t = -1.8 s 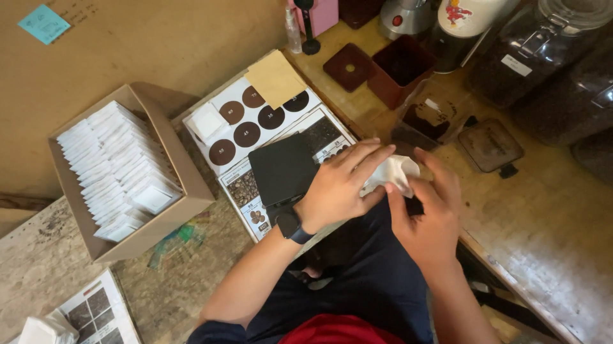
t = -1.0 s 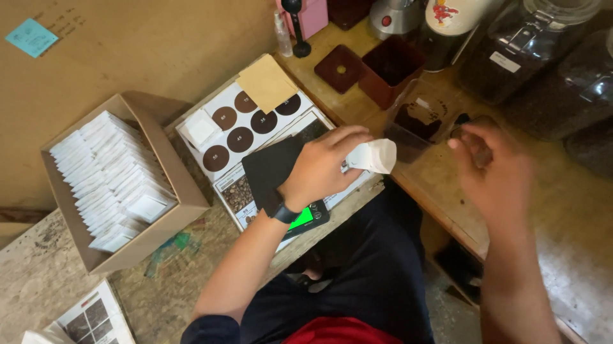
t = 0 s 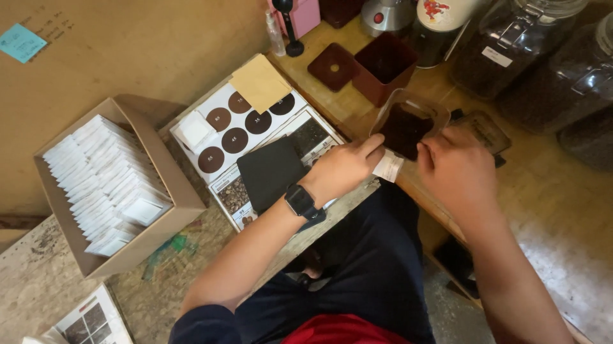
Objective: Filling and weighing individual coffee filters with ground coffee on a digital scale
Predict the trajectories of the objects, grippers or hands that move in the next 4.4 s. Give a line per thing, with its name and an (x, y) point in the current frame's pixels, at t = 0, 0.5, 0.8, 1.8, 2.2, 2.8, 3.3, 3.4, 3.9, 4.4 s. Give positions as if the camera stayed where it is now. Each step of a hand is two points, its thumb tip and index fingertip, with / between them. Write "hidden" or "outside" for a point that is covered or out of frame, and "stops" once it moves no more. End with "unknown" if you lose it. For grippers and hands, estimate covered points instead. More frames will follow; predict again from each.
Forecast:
white paper drip coffee filter bag: (388, 166) (389, 166) (390, 167) (390, 165) (389, 164) (390, 161) (395, 154) (395, 143) (408, 105) (427, 100)
black long-handled spoon: hidden hidden hidden (410, 131) (408, 129) (449, 115) (458, 108) (464, 108) (479, 98) (479, 90)
clear plastic container of ground coffee: (408, 126) (409, 126) (409, 126) (409, 124) (408, 122) (415, 120) (420, 111) (430, 118) stops
left hand: (364, 154)/(376, 149) (371, 149)/(379, 148) (363, 154)/(376, 154) (372, 152)/(379, 149) (375, 151)/(381, 149) (365, 151)/(380, 147) (374, 157)/(392, 138) (382, 153)/(395, 132) (406, 125)/(401, 91) (423, 118)/(421, 87)
right hand: (420, 146)/(428, 148) (424, 136)/(425, 135) (422, 138)/(417, 140) (412, 131)/(416, 127) (411, 125)/(417, 120) (473, 106)/(476, 108) (498, 103)/(501, 107) (503, 102)/(505, 107) (525, 91)/(531, 95) (512, 83)/(518, 82)

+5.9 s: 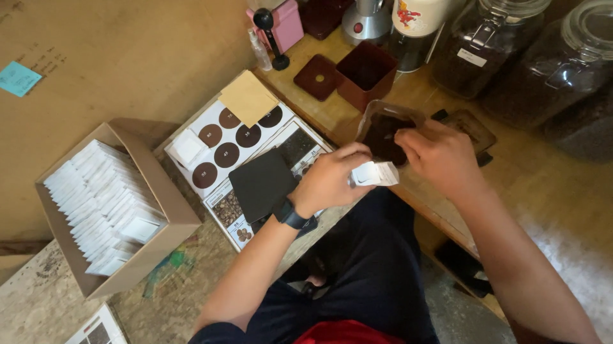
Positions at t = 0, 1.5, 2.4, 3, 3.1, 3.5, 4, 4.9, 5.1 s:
white paper drip coffee filter bag: (375, 174) (380, 172) (382, 148) (381, 130) (382, 124) (397, 113) (411, 110) (390, 106) (362, 123)
black long-handled spoon: (396, 140) (408, 138) (444, 115) (454, 111) (457, 109) (460, 103) (460, 101) (477, 93) (444, 113)
clear plastic container of ground coffee: (389, 134) (394, 130) (402, 132) stops
left hand: (375, 183)/(371, 167) (379, 179)/(378, 162) (383, 165)/(377, 134) (383, 147)/(373, 120) (385, 139)/(374, 114) (395, 127)/(389, 99) (411, 124)/(401, 94) (395, 122)/(379, 98) (366, 138)/(349, 114)
right hand: (401, 136)/(406, 142) (417, 132)/(421, 130) (486, 111)/(489, 118) (499, 109)/(502, 113) (504, 105)/(507, 111) (507, 95)/(512, 102) (490, 94)/(497, 91) (535, 91)/(538, 98) (478, 105)/(482, 107)

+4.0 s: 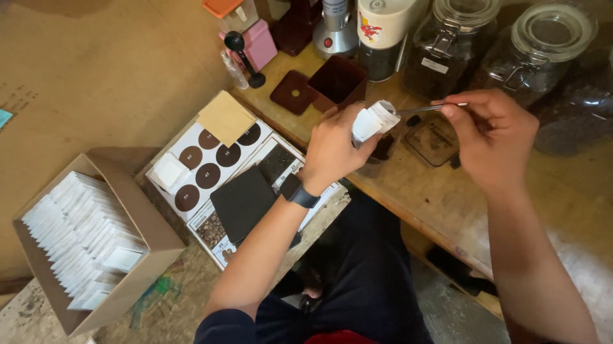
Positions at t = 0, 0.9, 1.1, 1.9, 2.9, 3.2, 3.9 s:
white paper drip coffee filter bag: (375, 121) (354, 119) (328, 137) (219, 210) (230, 211) (225, 214) (225, 214)
black long-handled spoon: (422, 109) (439, 99) (411, 120) (394, 146) stops
left hand: (377, 134)/(366, 106) (360, 134)/(343, 112) (334, 152)/(316, 129) (229, 222)/(210, 197) (247, 222)/(219, 192) (212, 214)/(203, 198) (211, 216)/(203, 207)
right hand: (445, 102)/(450, 99) (487, 96)/(490, 102) (438, 112)/(442, 114) (395, 151)/(408, 140) (420, 175)/(424, 165) (432, 173)/(431, 168) (446, 182)/(434, 170)

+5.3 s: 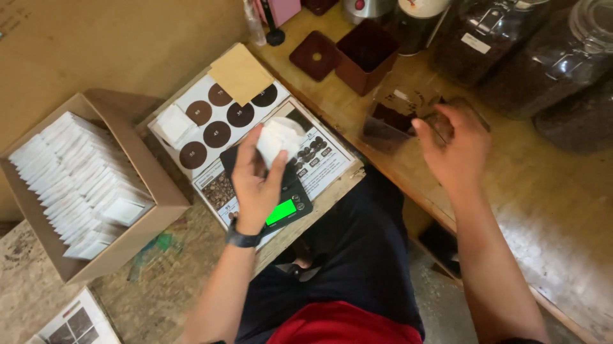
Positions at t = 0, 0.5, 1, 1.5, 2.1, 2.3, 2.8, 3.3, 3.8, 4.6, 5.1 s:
white paper drip coffee filter bag: (280, 140) (351, 128) (376, 131) (399, 128) (390, 123) (390, 121) (378, 123) (395, 124) (391, 122) (317, 130) (245, 170)
black long-handled spoon: (420, 118) (421, 107) (451, 107) (444, 115) (454, 99) (463, 92) (459, 91) (440, 112) (451, 98) (438, 104) (420, 118)
left hand: (284, 155)/(260, 128) (360, 145)/(332, 113) (383, 145)/(362, 119) (404, 143)/(390, 111) (397, 138)/(381, 107) (396, 137)/(380, 108) (385, 136)/(367, 109) (401, 140)/(386, 108) (397, 137)/(381, 106) (326, 145)/(305, 120) (252, 184)/(235, 153)
right hand: (420, 118)/(440, 107) (426, 107)/(429, 107) (499, 109)/(492, 111) (485, 97)/(483, 101) (519, 75)/(507, 87) (528, 73)/(517, 88) (515, 91)/(507, 95) (478, 93)/(473, 97) (509, 76)/(500, 89) (466, 103)/(462, 105) (439, 113)/(440, 115)

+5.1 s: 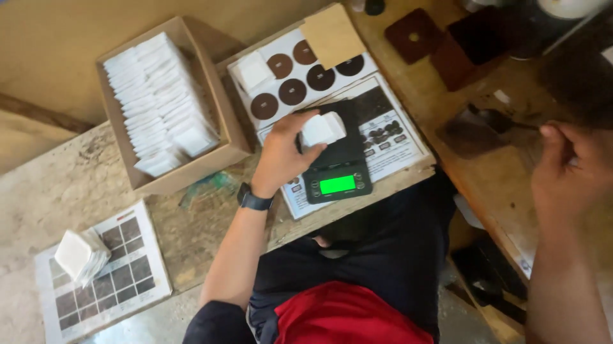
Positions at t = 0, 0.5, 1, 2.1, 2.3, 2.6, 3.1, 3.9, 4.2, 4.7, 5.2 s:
white paper drip coffee filter bag: (323, 129) (322, 135) (320, 135) (323, 135) (325, 135) (329, 134) (328, 131) (328, 135) (329, 130) (417, 104) (495, 91)
black long-handled spoon: (519, 125) (519, 136) (514, 141) (522, 132) (523, 133) (526, 133) (529, 134) (532, 133) (540, 131) (575, 112) (598, 106)
left hand: (324, 145)/(318, 110) (324, 145)/(316, 113) (302, 128)/(303, 128) (324, 145)/(322, 119) (322, 140)/(321, 118) (327, 144)/(327, 118) (321, 144)/(334, 114) (318, 147)/(335, 118) (322, 139)/(334, 108) (411, 121)/(421, 82) (485, 111)/(499, 67)
right hand: (553, 124)/(552, 127) (537, 133)/(539, 132) (526, 136)/(530, 131) (536, 132)/(535, 132) (549, 132)/(545, 135) (549, 133)/(549, 134) (553, 131)/(550, 133) (561, 132)/(558, 131) (582, 129)/(572, 131) outside outside

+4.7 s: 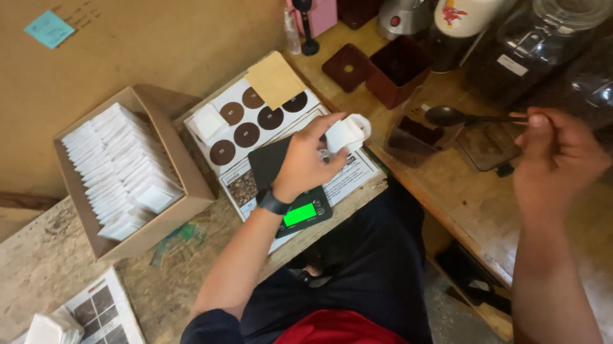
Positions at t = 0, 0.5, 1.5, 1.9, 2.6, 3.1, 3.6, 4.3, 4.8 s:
white paper drip coffee filter bag: (347, 134) (407, 113) (431, 121) (430, 122) (426, 123) (326, 139) (281, 157) stops
black long-handled spoon: (479, 118) (492, 111) (494, 110) (498, 105) (501, 107) (478, 121) (455, 131) (463, 130) (463, 130)
left hand: (345, 149)/(345, 115) (404, 130)/(404, 92) (427, 138)/(431, 97) (427, 138)/(428, 98) (422, 140)/(422, 101) (329, 156)/(317, 123) (262, 173)/(269, 148) (276, 165)/(272, 146) (277, 162)/(275, 145)
right hand: (541, 114)/(532, 111) (547, 104)/(536, 105) (548, 91)/(538, 94) (569, 90)/(556, 97) (574, 89)/(559, 99) (509, 121)/(497, 120) (493, 128)/(483, 130) (510, 139)/(500, 133) (518, 142)/(507, 135)

